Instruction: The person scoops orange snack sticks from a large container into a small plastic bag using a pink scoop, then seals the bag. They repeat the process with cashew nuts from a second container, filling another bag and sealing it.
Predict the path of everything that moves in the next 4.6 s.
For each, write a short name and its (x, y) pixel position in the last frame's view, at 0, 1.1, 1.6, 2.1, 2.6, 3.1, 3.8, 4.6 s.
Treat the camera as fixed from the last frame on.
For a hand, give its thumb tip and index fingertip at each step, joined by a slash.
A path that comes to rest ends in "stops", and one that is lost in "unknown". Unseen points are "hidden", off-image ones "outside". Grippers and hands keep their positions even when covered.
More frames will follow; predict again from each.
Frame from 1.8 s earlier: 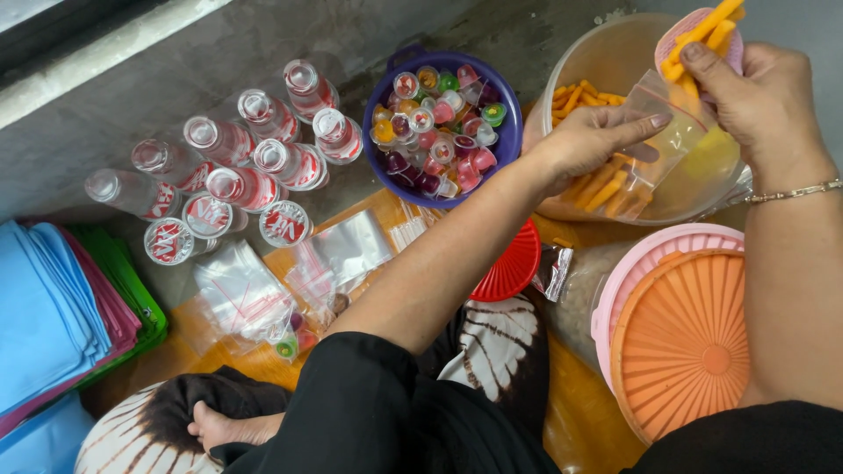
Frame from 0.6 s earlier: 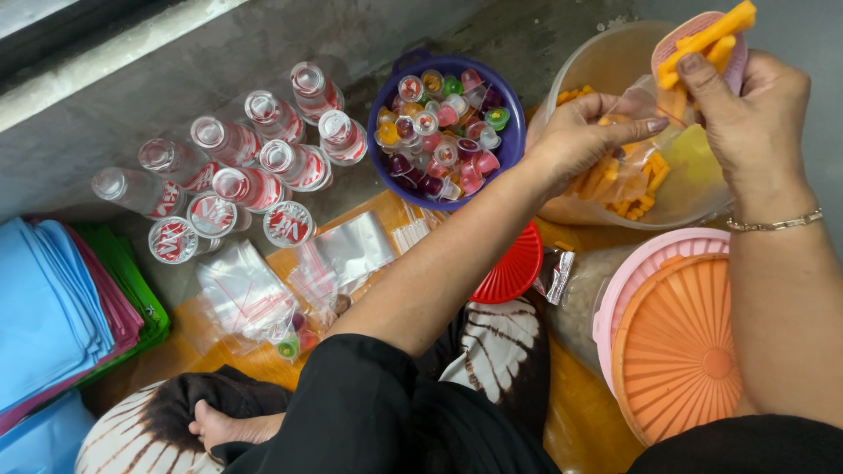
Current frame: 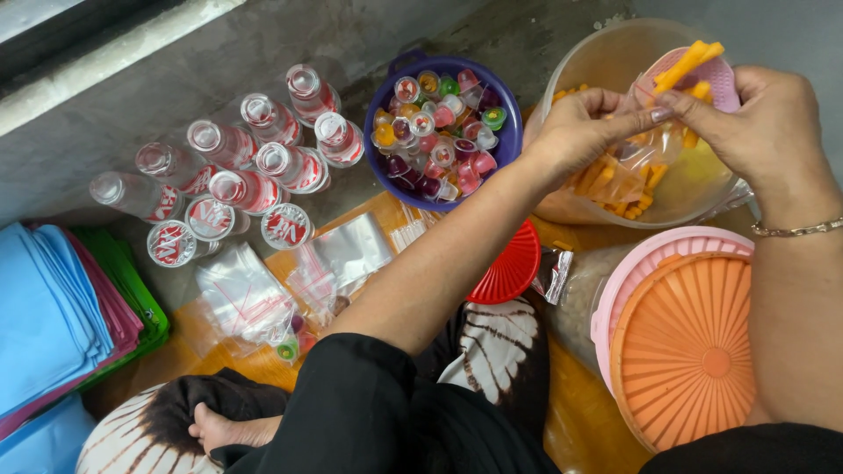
pink plastic scoop: (692, 82) (713, 68) (699, 67) (695, 73) (735, 35) (754, 26) (712, 35) (671, 45)
small clear zip bag for orange sticks: (632, 147) (634, 154) (632, 149) (642, 148) (653, 110) (656, 106) (650, 118) (644, 130)
scoopful of orange snack sticks: (688, 76) (700, 104) (689, 104) (700, 113) (695, 84) (703, 90) (646, 120) (624, 140)
left hand: (659, 116)/(640, 111) (658, 147)/(635, 136) (659, 148)/(624, 108) (662, 144)/(661, 117) (673, 99)/(674, 74) (676, 76)/(685, 67) (660, 66)/(656, 74) (645, 83)/(628, 100)
right hand: (657, 95)/(699, 115) (684, 127)/(697, 94) (676, 126)/(683, 95) (693, 148)/(685, 94) (700, 67)/(708, 70) (724, 51)/(726, 62) (669, 79)/(690, 68) (649, 103)/(659, 90)

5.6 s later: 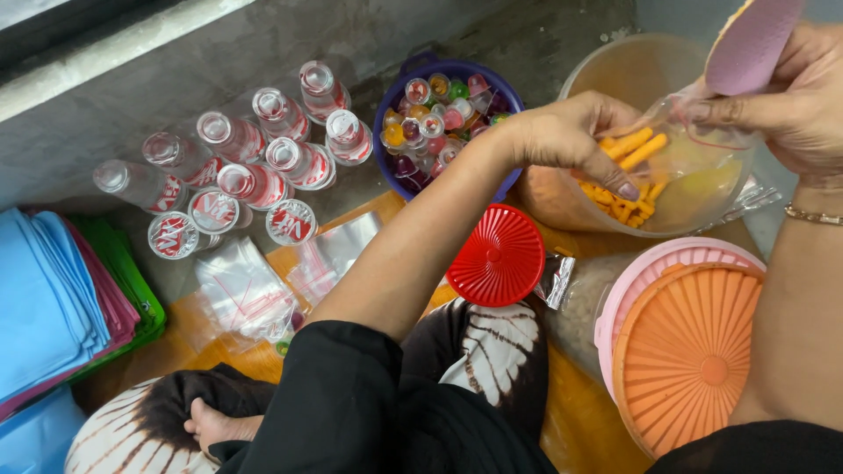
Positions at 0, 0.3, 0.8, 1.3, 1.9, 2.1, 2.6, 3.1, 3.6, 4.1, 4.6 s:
pink plastic scoop: (751, 50) (731, 44) (703, 42) (689, 34) (664, 100) (630, 132) (595, 163) (613, 169) (674, 123) (729, 91) (712, 99)
small clear zip bag for orange sticks: (652, 142) (648, 147) (630, 148) (607, 137) (561, 115) (566, 120) (560, 133) (555, 144) (579, 146) (632, 150) (631, 150)
scoopful of orange snack sticks: (630, 149) (627, 163) (611, 161) (590, 164) (534, 155) (528, 160) (524, 173) (521, 196) (537, 187) (595, 188) (601, 188)
scoopful of orange snack sticks: hidden hidden hidden hidden hidden hidden hidden (591, 176) (652, 113) (719, 75) (708, 86)
left hand: (632, 195)/(640, 165) (626, 213)/(653, 168) (602, 177)/(628, 140) (615, 181)/(624, 137) (569, 149)/(586, 122) (565, 153)/(581, 131) (558, 169)/(571, 148) (560, 155)/(545, 163) (591, 157)/(579, 153) (648, 158)/(633, 152) (661, 130)/(638, 145)
right hand: (684, 113)/(694, 91) (671, 94)/(695, 73) (644, 90)/(679, 75) (633, 82)/(658, 64) (688, 115)/(691, 110) (659, 132)/(660, 137) (626, 165)/(596, 160) (615, 170)/(609, 170) (683, 130)/(670, 123) (753, 101)/(743, 93) (737, 111)/(722, 101)

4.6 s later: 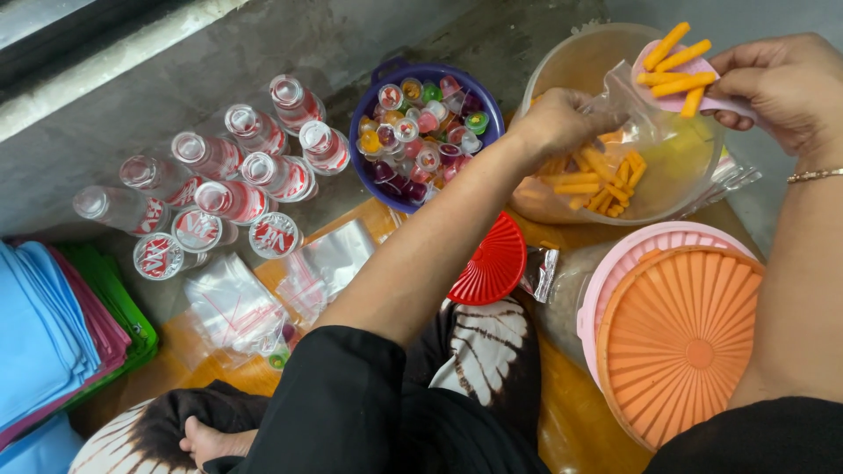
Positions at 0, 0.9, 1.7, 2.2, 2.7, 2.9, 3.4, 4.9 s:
pink plastic scoop: (682, 82) (665, 119) (651, 113) (715, 46) (748, 66) (768, 79) (760, 91) (658, 79)
small clear zip bag for orange sticks: (603, 138) (600, 143) (612, 140) (631, 108) (634, 79) (625, 80) (628, 66) (489, 177)
scoopful of orange snack sticks: (577, 178) (580, 171) (586, 172) (608, 152) (611, 125) (609, 125) (610, 96) (477, 237)
scoopful of orange snack sticks: (677, 70) (660, 96) (649, 101) (659, 80) (653, 41) (656, 45) (627, 63) (490, 184)
left hand: (630, 116)/(609, 133) (645, 104)/(612, 128) (636, 126)/(637, 108) (651, 110)/(662, 61) (653, 70)/(661, 20) (658, 58)/(679, 10) (646, 15)/(666, 11) (487, 273)/(499, 241)
right hand: (707, 92)/(693, 83) (680, 114)/(664, 112) (679, 105)/(672, 90) (756, 42)/(773, 53) unknown

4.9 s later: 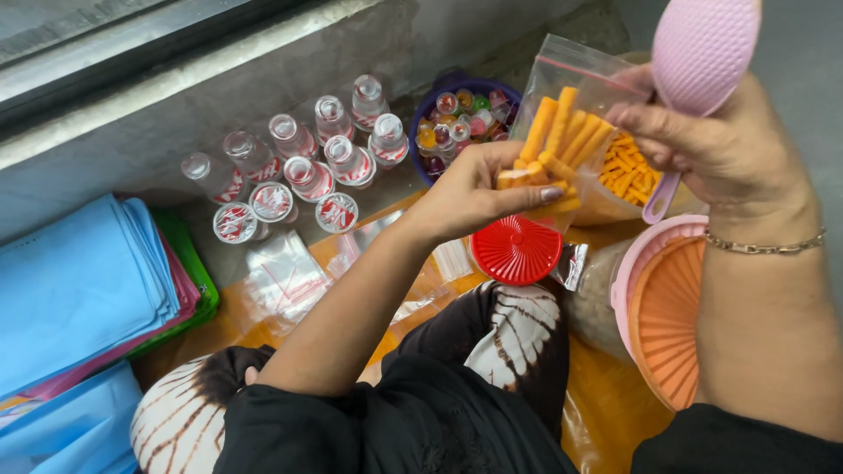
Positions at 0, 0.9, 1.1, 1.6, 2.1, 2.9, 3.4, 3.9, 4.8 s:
pink plastic scoop: (701, 59) (551, 236) (528, 254) (523, 243) (552, 240) hidden hidden (758, 117) (656, 111)
small clear zip bag for orange sticks: (564, 129) (475, 210) (463, 219) (455, 231) (462, 231) (583, 247) (601, 182) (615, 191) (620, 185)
round orange lid: (672, 323) (672, 323) (672, 323) (672, 323) (672, 323) (752, 335) (731, 138) (676, 130) (666, 118)
scoopful of orange snack sticks: (547, 178) (471, 246) (454, 250) (449, 255) (450, 256) (563, 272) (578, 206) (598, 206) (602, 204)
scoopful of orange snack sticks: (564, 134) (474, 200) (460, 211) (450, 227) (447, 229) (570, 249) (585, 186) (605, 186) (608, 183)
left hand: (556, 200)/(565, 180) (452, 262)/(465, 222) (471, 277)/(467, 216) (442, 227)/(465, 210) (456, 237)/(464, 224) (585, 243)/(593, 242) (606, 180)/(615, 183) (626, 195)/(624, 201) (629, 191)/(635, 193)
right hand: (623, 119)/(611, 89) (475, 268)/(478, 219) (461, 278)/(465, 224) (467, 261)/(480, 232) (513, 240)/(526, 223) outside (835, 153)/(816, 150) (772, 155)/(764, 158) (633, 135)/(664, 101)

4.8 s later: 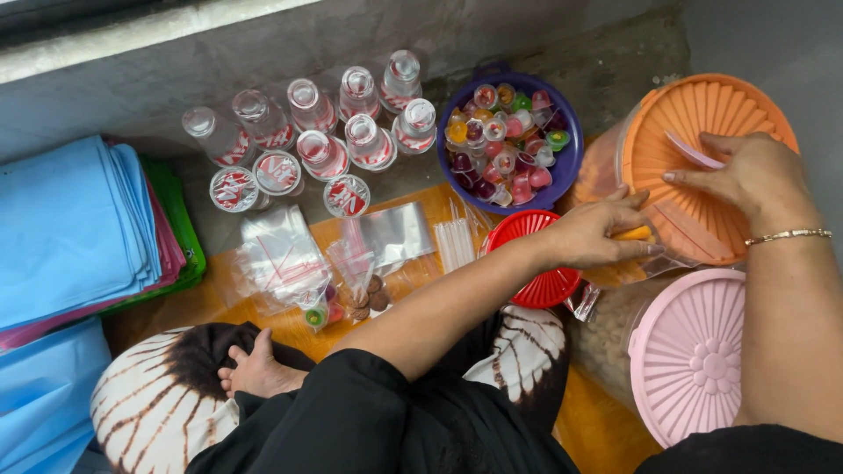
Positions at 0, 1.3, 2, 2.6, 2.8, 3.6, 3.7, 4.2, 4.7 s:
pink plastic scoop: (694, 151) (427, 270) (376, 293) (371, 284) (376, 278) (354, 292) (356, 289) (379, 276) (402, 266)
small clear zip bag for orange sticks: (645, 240) (337, 350) (309, 370) (322, 355) (324, 353) (325, 358) (324, 356) (327, 342) (338, 335)
round orange lid: (709, 169) (577, 236) stops
scoopful of orange snack sticks: (622, 257) (332, 382) (305, 390) (320, 373) (324, 371) (323, 371) (322, 369) (325, 360) (333, 351)
scoopful of orange snack sticks: (632, 234) (338, 367) (308, 378) (323, 362) (326, 360) (325, 362) (324, 360) (328, 352) (335, 344)
left hand: (656, 251)/(660, 250) (347, 315)/(360, 304) (318, 313)/(327, 313) (324, 305)/(325, 299) (325, 309)/(324, 300) (348, 305)/(344, 300) (341, 301)/(338, 295) (327, 296)/(328, 295) (329, 294)/(324, 299)
right hand: (665, 177)/(704, 139) (378, 311)/(374, 279) (338, 322)/(347, 312) (342, 320)/(348, 299) (348, 304)/(356, 295) (332, 321)/(333, 310) (335, 312)/(338, 305) (351, 302)/(356, 293) (373, 288)/(380, 287)

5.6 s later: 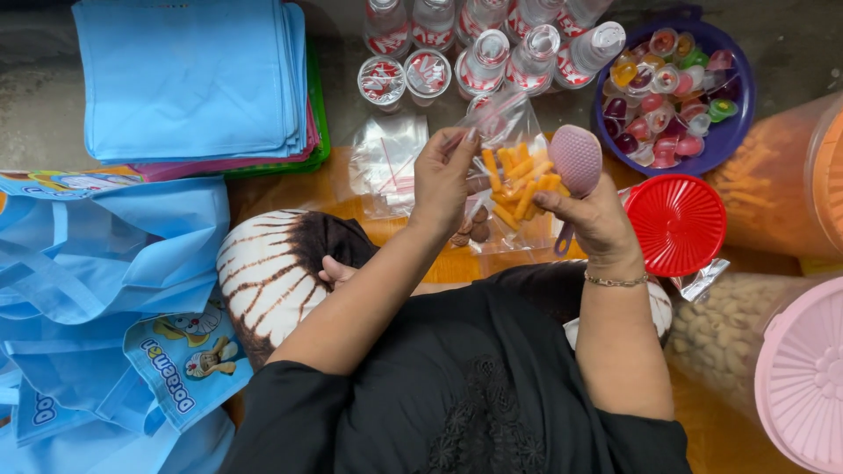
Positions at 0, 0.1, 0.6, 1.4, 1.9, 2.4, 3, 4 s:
pink plastic scoop: (574, 165) (577, 174) (550, 170) (522, 211) (527, 184) (514, 210) (560, 198) (599, 206)
small clear zip bag for orange sticks: (511, 165) (500, 168) (501, 179) (462, 189) stops
empty clear plastic bag: (524, 237) (524, 237) (524, 237) (524, 237) (524, 237) (510, 238) (552, 231) (531, 255)
scoopful of orange snack sticks: (519, 182) (508, 187) (508, 181) (463, 191) stops
scoopful of orange snack sticks: (516, 174) (506, 180) (507, 178) (463, 188) stops
left hand: (474, 133)/(476, 136) (459, 144)/(461, 148) (481, 199)/(454, 175) (435, 214)/(415, 189) (435, 218)/(417, 192) (439, 220)/(421, 185) (452, 224)/(442, 186) (482, 190)/(460, 162)
right hand: (526, 191)/(539, 180) (535, 198)/(547, 192) (501, 188)/(518, 173) (517, 228)/(528, 208) (518, 198)/(536, 198) (511, 234)/(523, 215) (559, 217)/(564, 217) (542, 213)/(561, 220)

